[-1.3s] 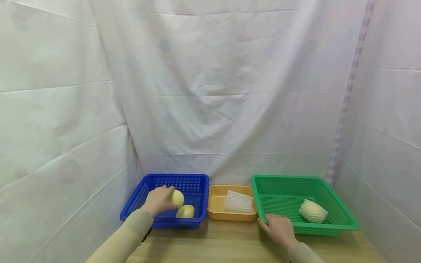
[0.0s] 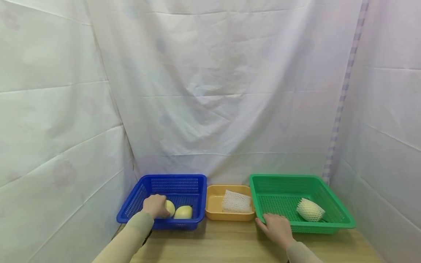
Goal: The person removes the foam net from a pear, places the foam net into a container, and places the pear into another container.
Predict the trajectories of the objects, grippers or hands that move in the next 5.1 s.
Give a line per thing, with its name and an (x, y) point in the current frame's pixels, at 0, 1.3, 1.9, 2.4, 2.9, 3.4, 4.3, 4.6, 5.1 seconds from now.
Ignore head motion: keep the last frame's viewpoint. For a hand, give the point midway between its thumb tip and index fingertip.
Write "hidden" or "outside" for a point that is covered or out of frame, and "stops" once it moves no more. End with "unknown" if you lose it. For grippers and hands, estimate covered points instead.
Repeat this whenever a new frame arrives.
pale yellow pear: (168, 209) (167, 213) (167, 213) (167, 213) (167, 213) (166, 214) (166, 214) (161, 215) (161, 215)
left hand: (165, 212) (165, 215) (166, 216) (165, 216) (165, 216) (164, 217) (164, 217) (166, 211) (184, 196)

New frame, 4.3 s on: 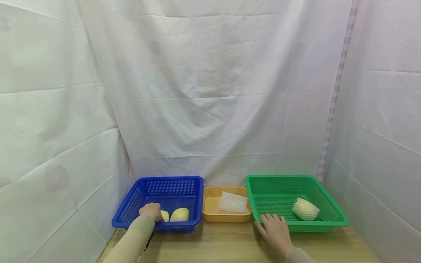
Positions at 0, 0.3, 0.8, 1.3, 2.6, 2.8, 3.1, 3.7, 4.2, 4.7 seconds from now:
left hand: (160, 220) (162, 213) (181, 198) (194, 210) (196, 225) stops
right hand: (259, 225) (259, 225) (259, 225) (259, 224) (258, 222) (260, 219) (269, 206) (284, 198) (292, 199) (297, 206)

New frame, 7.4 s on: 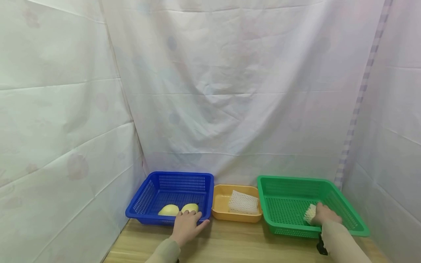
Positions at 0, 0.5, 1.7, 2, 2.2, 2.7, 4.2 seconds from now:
pale yellow pear with stem: (312, 214) (311, 210) (304, 202) (302, 200) (300, 200) (298, 198) (279, 194)
white foam net sleeve: (310, 214) (309, 210) (303, 202) (300, 200) (299, 200) (296, 198) (278, 194)
right hand: (315, 216) (314, 212) (306, 204) (304, 202) (302, 201) (298, 200) (280, 195)

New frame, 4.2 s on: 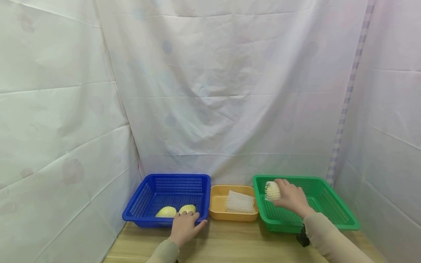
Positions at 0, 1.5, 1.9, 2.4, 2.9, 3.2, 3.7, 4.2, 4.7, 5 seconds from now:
pale yellow pear with stem: (274, 191) (250, 207) (242, 214) (238, 223) (236, 231) (236, 233) (236, 237) stops
white foam net sleeve: (273, 191) (248, 207) (241, 214) (237, 223) (235, 231) (235, 233) (236, 237) stops
left hand: (203, 223) (203, 223) (202, 223) (203, 223) (203, 222) (203, 222) (203, 222) (202, 222) (210, 214) (221, 220)
right hand: (275, 193) (249, 208) (243, 214) (239, 225) (237, 234) (237, 235) (238, 240) stops

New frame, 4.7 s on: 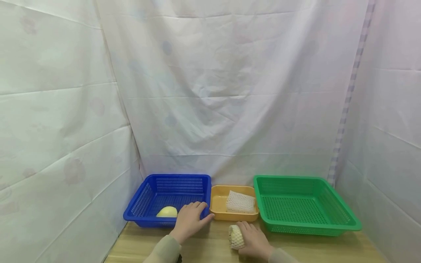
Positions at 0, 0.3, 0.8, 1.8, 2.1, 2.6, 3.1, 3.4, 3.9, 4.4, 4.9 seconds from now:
left hand: (211, 214) (222, 221) (231, 232) (236, 239) (238, 240) (240, 240) (238, 241) stops

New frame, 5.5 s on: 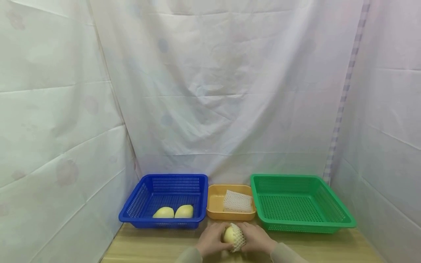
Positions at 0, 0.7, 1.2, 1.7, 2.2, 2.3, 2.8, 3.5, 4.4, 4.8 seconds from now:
white foam net sleeve: (239, 237) (239, 238) (239, 238) (239, 237) (241, 237) (241, 237) (241, 237) (242, 236) (246, 236) (248, 236)
left hand: (234, 240) (236, 241) (236, 240) (236, 239) (235, 240) (235, 240) (233, 239) (230, 239) (226, 239) (225, 239)
right hand: (238, 241) (237, 242) (236, 242) (236, 241) (239, 243) (240, 242) (241, 242) (243, 240) (250, 241) (253, 240)

